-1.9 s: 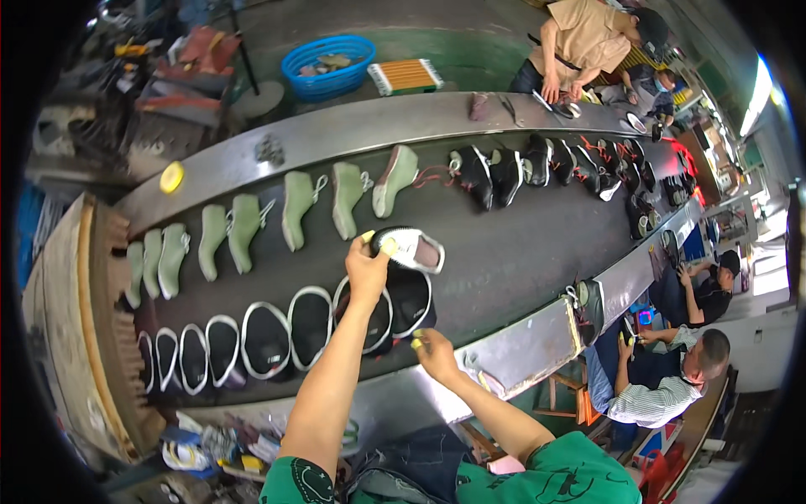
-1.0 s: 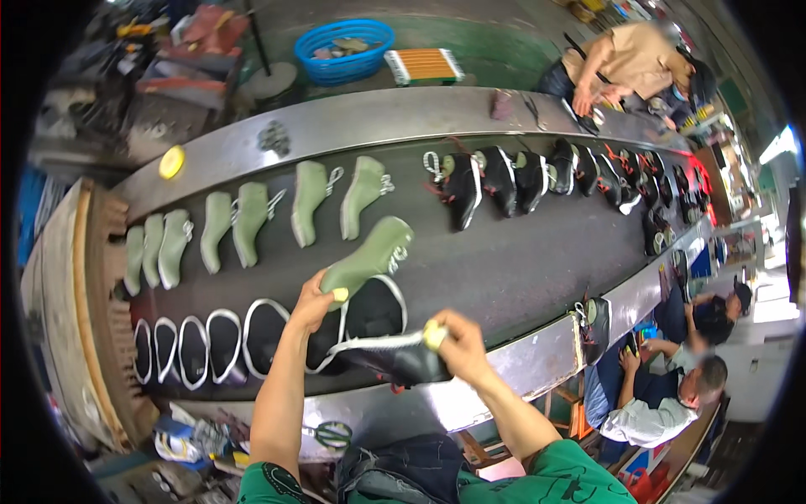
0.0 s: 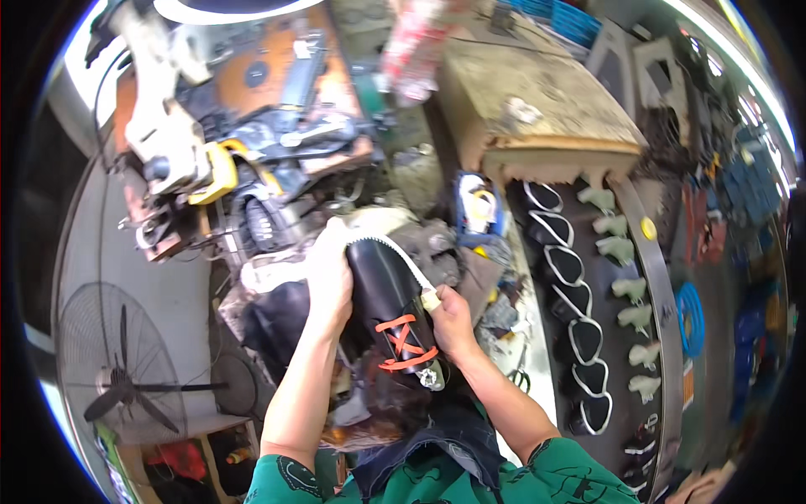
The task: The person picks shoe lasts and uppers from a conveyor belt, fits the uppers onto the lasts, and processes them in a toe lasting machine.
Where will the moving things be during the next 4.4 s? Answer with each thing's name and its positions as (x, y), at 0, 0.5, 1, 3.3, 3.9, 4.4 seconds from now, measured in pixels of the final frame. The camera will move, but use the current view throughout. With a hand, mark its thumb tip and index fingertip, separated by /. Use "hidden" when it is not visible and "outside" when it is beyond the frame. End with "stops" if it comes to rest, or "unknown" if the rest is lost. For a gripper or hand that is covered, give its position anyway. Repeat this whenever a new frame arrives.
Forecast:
black lasted shoe with white insole: hidden hidden hidden (549, 400) (601, 383) (601, 383)
black shoe upper with orange laces: (390, 305) (281, 269) (280, 264) hidden hidden hidden
green shoe last: (428, 374) (294, 316) (292, 312) hidden hidden hidden
black shoe upper with brown laces: (594, 413) (594, 413) (594, 413) (594, 413) (482, 405) (436, 314)
green shoe last: (644, 387) (644, 387) (644, 387) (644, 387) (544, 338) hidden
left hand: (335, 229)/(352, 234) (249, 268)/(257, 267) (248, 271)/(258, 269) (532, 379)/(543, 371) (534, 326)/(545, 319) (428, 233)/(436, 242)
right hand: (421, 294)/(420, 302) (309, 253)/(302, 258) (312, 256)/(305, 262) (445, 403)/(454, 406) (482, 402)/(494, 399) (481, 350)/(475, 341)

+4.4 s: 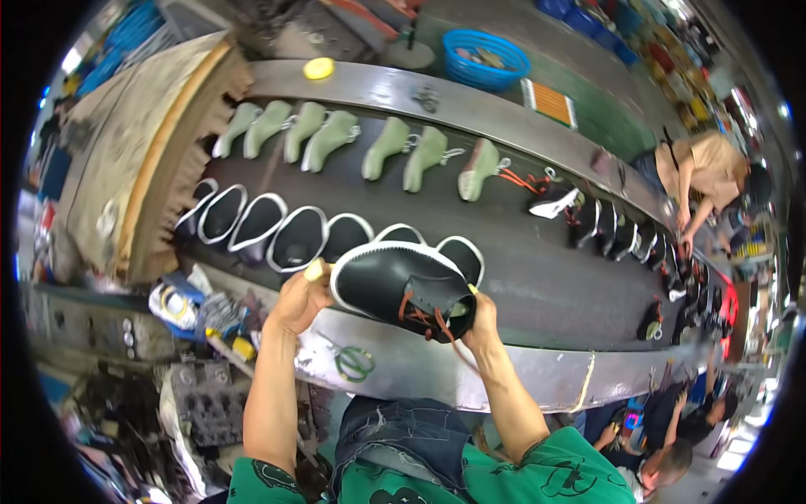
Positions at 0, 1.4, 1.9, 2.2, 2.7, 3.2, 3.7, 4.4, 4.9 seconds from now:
black shoe upper with orange laces: hidden hidden hidden hidden hidden outside (262, 415) (532, 174) (532, 174)
black shoe upper with brown laces: (401, 290) outside outside outside outside outside hidden hidden hidden
black shoe upper with orange laces: (460, 258) (460, 258) (460, 258) (460, 258) (460, 258) (460, 258) (460, 258) (477, 265) (498, 246)
green shoe last: (479, 169) (479, 169) (479, 169) (479, 169) (479, 169) (479, 169) (479, 169) (493, 156) (455, 183)
left hand: (338, 273)/(350, 268) outside/(194, 502) outside/(203, 500) outside/(201, 502) (307, 492)/(307, 483) outside (224, 377)/(230, 361) (484, 178)/(474, 166) (423, 204)/(423, 191)
right hand: (469, 287)/(457, 287) (185, 478)/(189, 480) (188, 480)/(192, 482) (187, 480)/(191, 483) (201, 472)/(206, 476) outside (286, 438)/(277, 385) (462, 303)/(472, 294) (480, 281)/(480, 269)

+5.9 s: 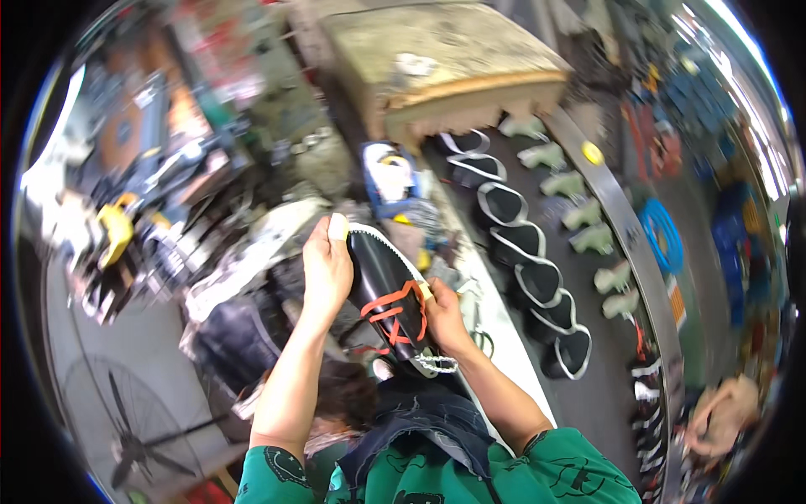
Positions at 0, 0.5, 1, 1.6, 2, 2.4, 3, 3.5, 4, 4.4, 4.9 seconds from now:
black shoe upper with brown laces: hidden hidden hidden hidden hidden (232, 456) (510, 322) (625, 340) (646, 331) stops
black shoe upper with orange laces: (388, 296) (188, 290) (188, 285) (198, 288) (195, 295) (195, 295) hidden hidden hidden hidden hidden
green shoe last: (454, 362) (201, 344) (187, 338) (199, 340) (193, 342) (193, 342) hidden hidden hidden hidden hidden
black shoe upper with black laces: (568, 352) (568, 352) (568, 352) (568, 352) (568, 352) (568, 352) (568, 352) (568, 352) (607, 363) (596, 310) (478, 265)
left hand: (340, 217)/(346, 229) (185, 308)/(199, 300) (187, 302)/(191, 294) (219, 327)/(223, 318) (299, 401)/(290, 388) (211, 425)/(191, 412) (524, 290)/(521, 287) (620, 325)/(620, 318) (601, 302)/(601, 297) (585, 285)/(584, 279) (449, 203)/(452, 202)
right hand: (419, 293)/(412, 292) (232, 279)/(226, 281) (231, 279)/(228, 284) (252, 291)/(249, 297) (263, 306)/(263, 315) (274, 365)/(273, 366) (489, 353)/(516, 310) (569, 368)/(573, 369) (586, 369)/(591, 364) (620, 335)/(615, 329) (507, 275)/(492, 275)

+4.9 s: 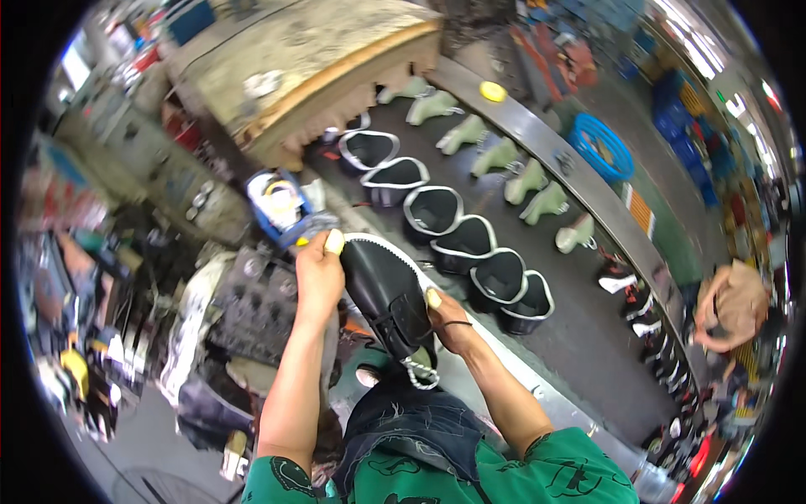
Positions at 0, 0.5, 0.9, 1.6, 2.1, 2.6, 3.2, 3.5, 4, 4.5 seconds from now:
black shoe upper with orange laces: hidden hidden hidden hidden hidden (237, 482) (308, 357) (506, 282) (619, 253) (619, 253)
black shoe upper with black laces: (385, 297) (189, 391) (147, 385) (147, 383) (148, 391) (148, 391) hidden hidden hidden hidden
black shoe upper with black laces: (526, 300) (526, 300) (526, 300) (526, 300) (526, 300) (526, 300) (526, 300) (526, 300) (540, 307) (575, 301)
green shoe last: (576, 233) (576, 233) (576, 233) (576, 233) (576, 233) (576, 233) (576, 233) (576, 233) (593, 233) (550, 243)
left hand: (332, 242)/(338, 236) (130, 369)/(146, 369) (153, 405)/(157, 396) (165, 403)/(166, 394) (262, 414)/(262, 405) (243, 482)/(232, 474) (273, 315)/(292, 306) (507, 262)/(501, 245) (581, 247)/(578, 231) (528, 248)/(530, 239)
right hand: (427, 291)/(413, 294) (209, 351)/(216, 355) (169, 357)/(169, 364) (176, 365)/(180, 373) (209, 370)/(209, 376) (207, 395)/(209, 400) (320, 399)/(320, 346) (490, 325)/(505, 319) (531, 324)/(536, 321) (563, 313)/(566, 306)

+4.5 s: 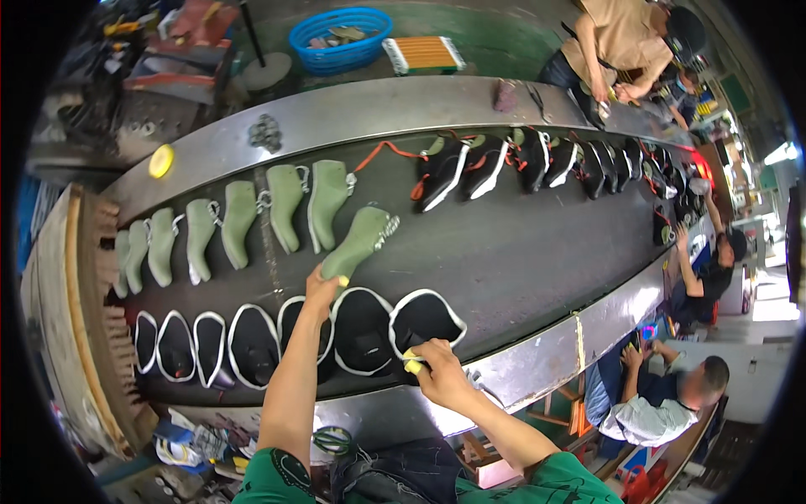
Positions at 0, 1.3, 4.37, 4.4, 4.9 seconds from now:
black shoe upper with black laces: hidden hidden (364, 296) (373, 273) (380, 179)
black shoe upper with black laces: (426, 328) outside hidden hidden hidden
green shoe last: (356, 244) outside hidden hidden hidden
black shoe upper with brown laces: (361, 330) (361, 330) (361, 330) (361, 330) (386, 347)
green shoe last: (326, 203) (326, 203) (326, 203) (326, 203) (311, 216)
right hand: (420, 364)/(415, 355) outside (385, 400)/(389, 387) (386, 396)/(389, 382) (392, 395)/(386, 388)

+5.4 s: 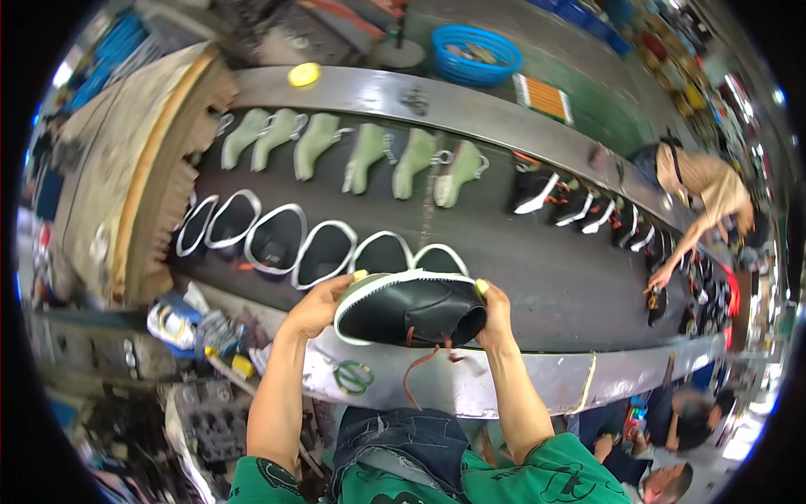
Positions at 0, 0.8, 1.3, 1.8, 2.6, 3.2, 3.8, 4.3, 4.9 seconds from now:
black shoe upper with black laces: hidden hidden hidden hidden hidden hidden outside (391, 291) (509, 183)
black shoe upper with brown laces: (409, 310) (203, 482) outside outside outside outside hidden hidden hidden
green shoe last: (365, 285) (248, 492) outside outside outside outside outside hidden hidden
left hand: (363, 305)/(367, 278) (160, 487)/(173, 481) outside outside outside outside outside/(201, 501) (379, 266)/(371, 249) (461, 193)/(450, 171)
right hand: (481, 281)/(463, 279) (212, 447)/(212, 447) (198, 498)/(194, 501) (200, 502)/(194, 503) (199, 499)/(197, 501) (208, 500)/(215, 503) outside (417, 339)/(429, 326) (453, 341)/(458, 331)

